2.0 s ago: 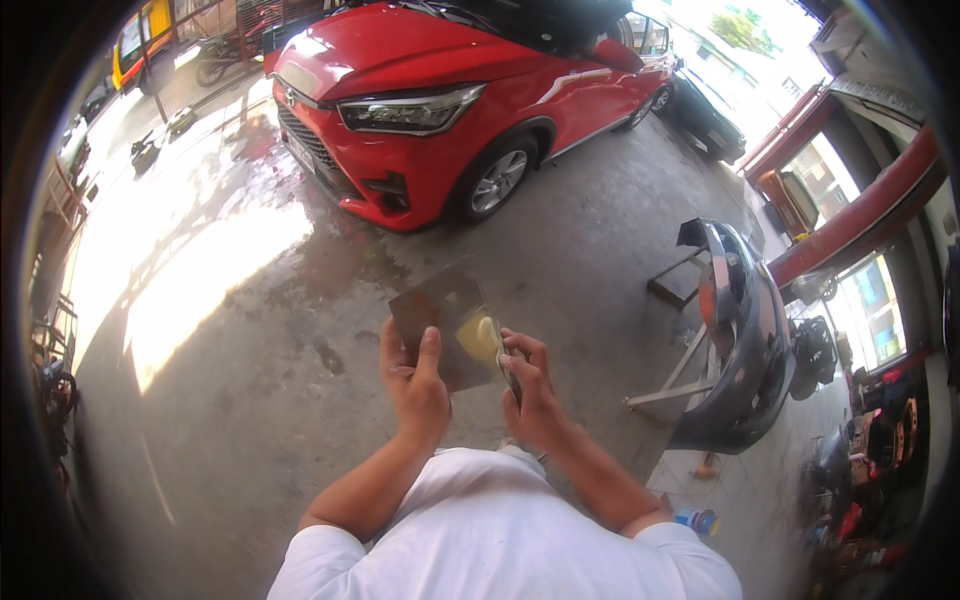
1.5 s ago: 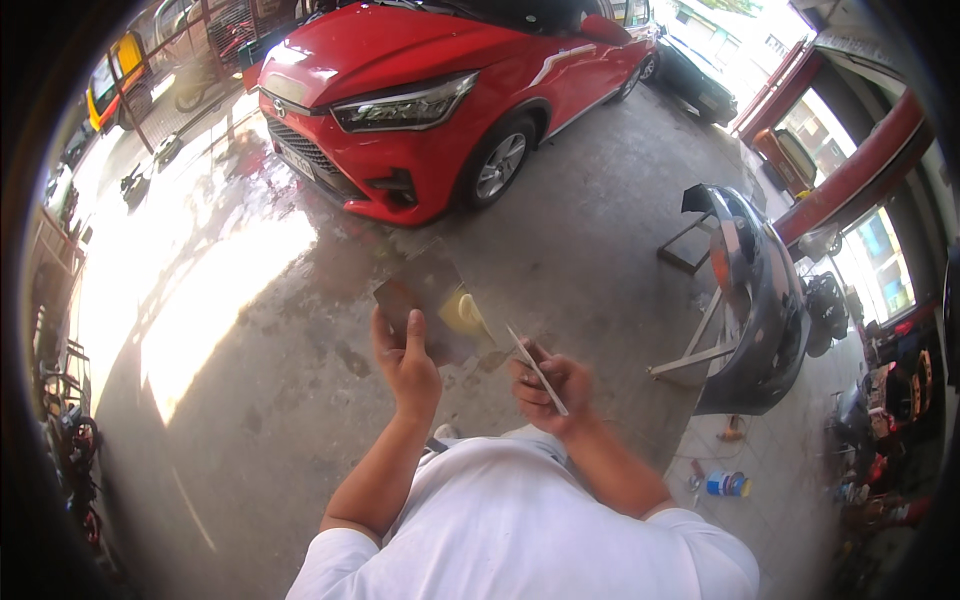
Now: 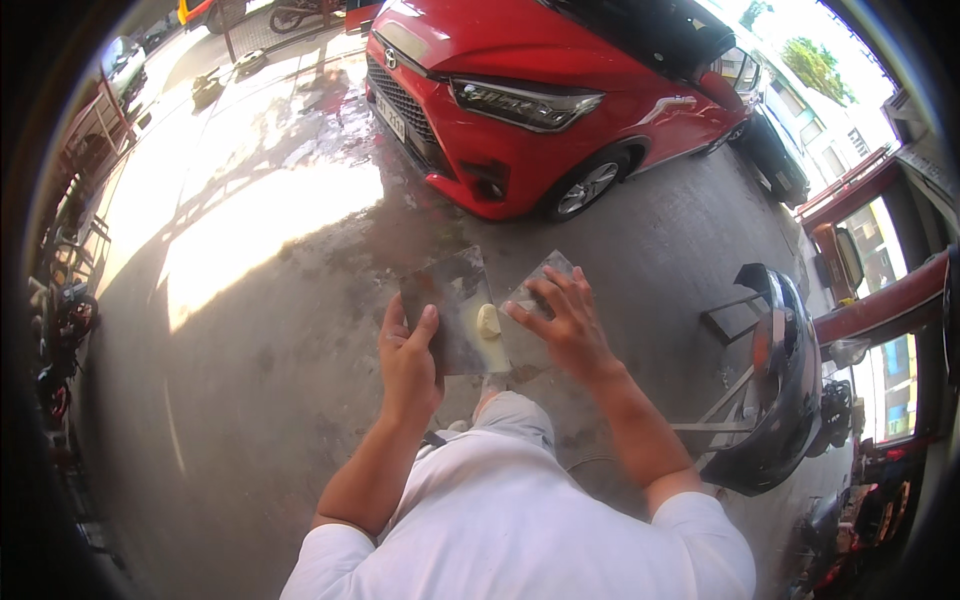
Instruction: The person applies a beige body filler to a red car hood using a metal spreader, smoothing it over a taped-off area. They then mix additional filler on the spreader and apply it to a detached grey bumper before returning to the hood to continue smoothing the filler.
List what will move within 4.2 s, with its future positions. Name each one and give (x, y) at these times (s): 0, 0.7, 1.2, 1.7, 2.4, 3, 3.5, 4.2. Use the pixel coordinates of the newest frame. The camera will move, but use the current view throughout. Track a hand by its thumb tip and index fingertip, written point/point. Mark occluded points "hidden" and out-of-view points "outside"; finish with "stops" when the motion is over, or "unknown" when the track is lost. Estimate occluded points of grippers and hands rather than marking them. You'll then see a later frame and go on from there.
large metal mixing plate: (456, 312) (288, 136) (262, 113) (263, 59) (308, 21) outside (356, 18) (368, 12)
small metal spreader: (542, 291) (344, 163) (285, 112) (281, 89) (318, 40) (346, 23) (357, 23) (362, 29)
left hand: (431, 303)/(420, 280) (280, 144)/(274, 136) (249, 114)/(249, 114) (253, 64)/(254, 55) (302, 25)/(304, 18) outside (356, 16)/(368, 14) (367, 9)/(377, 8)
right hand: (536, 327)/(509, 310) (343, 191)/(319, 177) (284, 130)/(272, 112) (275, 101)/(264, 92) (310, 47)/(305, 41) (337, 29)/(340, 19) (346, 32)/(357, 20) (351, 37)/(358, 26)

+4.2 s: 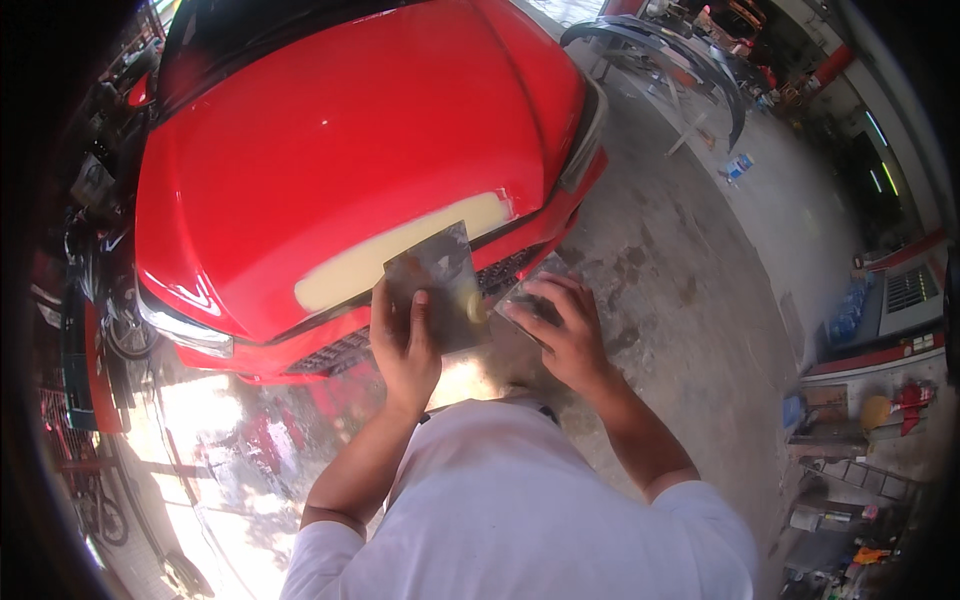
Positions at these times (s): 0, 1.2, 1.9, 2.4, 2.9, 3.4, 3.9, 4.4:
large metal mixing plate: (437, 289) (434, 302) (413, 312) (411, 308) (439, 329) (415, 327) (378, 308) (422, 327)
small metal spreader: (538, 295) (498, 361) (472, 377) (482, 374) (497, 333) (500, 303) (472, 371) (484, 361)
left hand: (418, 292)/(404, 266) (408, 303)/(396, 272) (390, 316)/(385, 292) (407, 325)/(390, 293) (417, 327)/(402, 289) (392, 324)/(382, 296) (371, 322)/(358, 297) (417, 341)/(401, 311)
right hand: (533, 331)/(502, 315) (486, 385)/(473, 380) (470, 403)/(445, 402) (490, 395)/(456, 391) (484, 364)/(452, 357) (509, 335)/(475, 321) (469, 396)/(443, 396) (502, 388)/(467, 383)

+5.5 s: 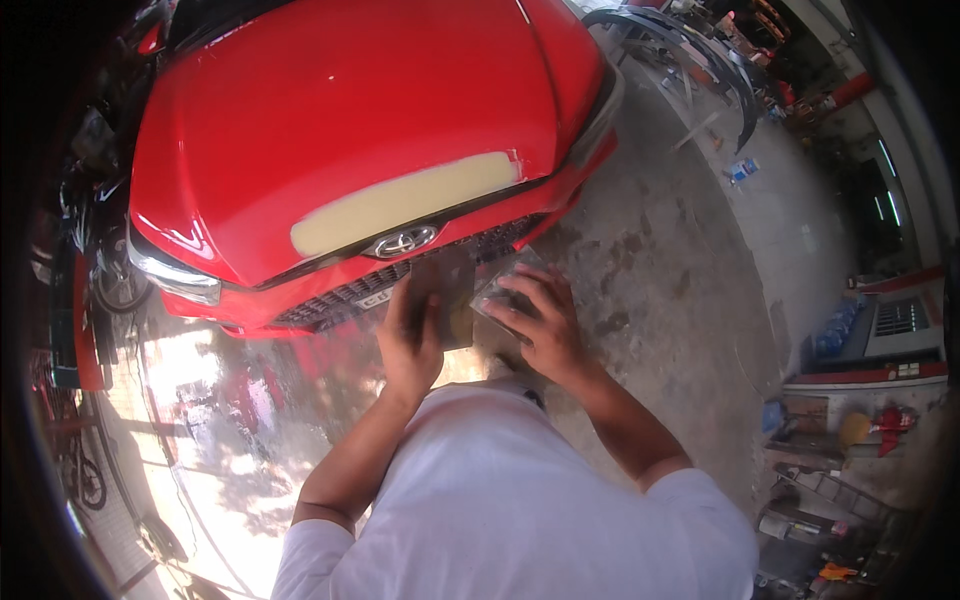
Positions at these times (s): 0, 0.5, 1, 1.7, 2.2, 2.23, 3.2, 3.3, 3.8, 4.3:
large metal mixing plate: (442, 300) (396, 296) (381, 334) (374, 337) (359, 335) (358, 336) (324, 351) (319, 350) (298, 356) (269, 363)
small metal spreader: (513, 291) (518, 207) (518, 179) (507, 184) (491, 174) (492, 175) (470, 225) (465, 202) (455, 233) (424, 234)
left hand: (427, 299)/(415, 272) (377, 294)/(360, 272) (370, 335)/(356, 319) (362, 339)/(350, 323) (347, 335)/(333, 322) (347, 336)/(333, 323) (308, 352)/(297, 337) (306, 352)/(292, 337) (279, 356)/(270, 342) (252, 361)/(245, 347)
right hand: (519, 325)/(488, 310) (530, 222)/(517, 198) (517, 203)/(504, 179) (503, 211)/(493, 183) (489, 200)/(475, 172) (489, 203)/(475, 174) (467, 246)/(453, 221) (461, 229)/(447, 203) (450, 256)/(437, 229) (422, 259)/(406, 232)

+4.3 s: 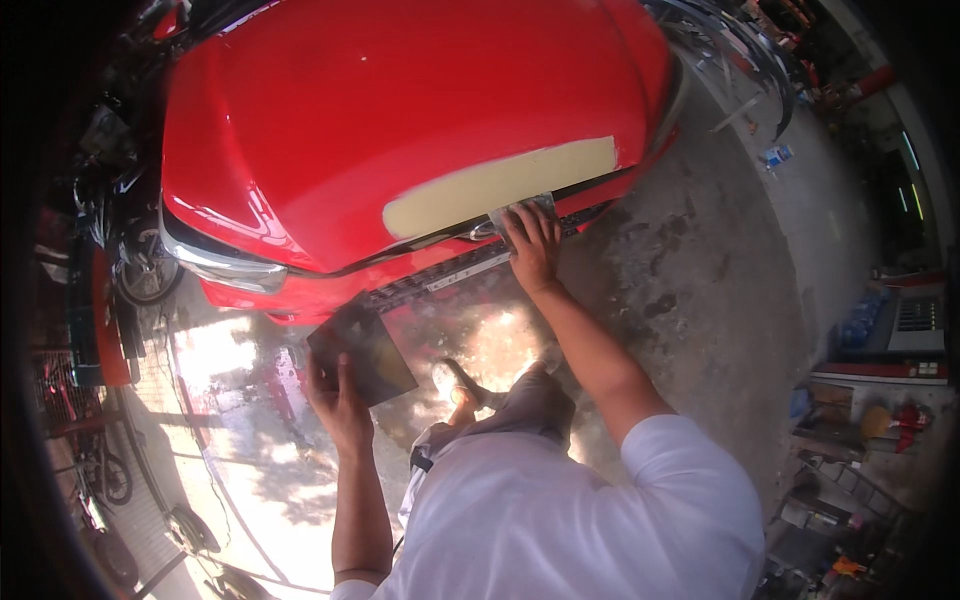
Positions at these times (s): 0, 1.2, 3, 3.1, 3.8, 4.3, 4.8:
large metal mixing plate: (362, 357) (328, 373) (318, 338) (318, 337) (308, 324) (303, 319) (304, 317)
small metal spreader: (522, 214) (431, 247) (424, 228) (426, 236) (417, 217) (421, 250) (412, 264)
left hand: (342, 356)/(329, 340) (309, 379)/(296, 362) (302, 342)/(292, 323) (302, 341)/(292, 323) (290, 329)/(283, 313) (281, 323)/(273, 304) (284, 321)/(275, 301)
right hand: (517, 240)/(505, 212) (423, 263)/(410, 240) (414, 248)/(399, 232) (415, 255)/(400, 239) (405, 238)/(388, 220) (410, 271)/(397, 248) (404, 287)/(391, 264)

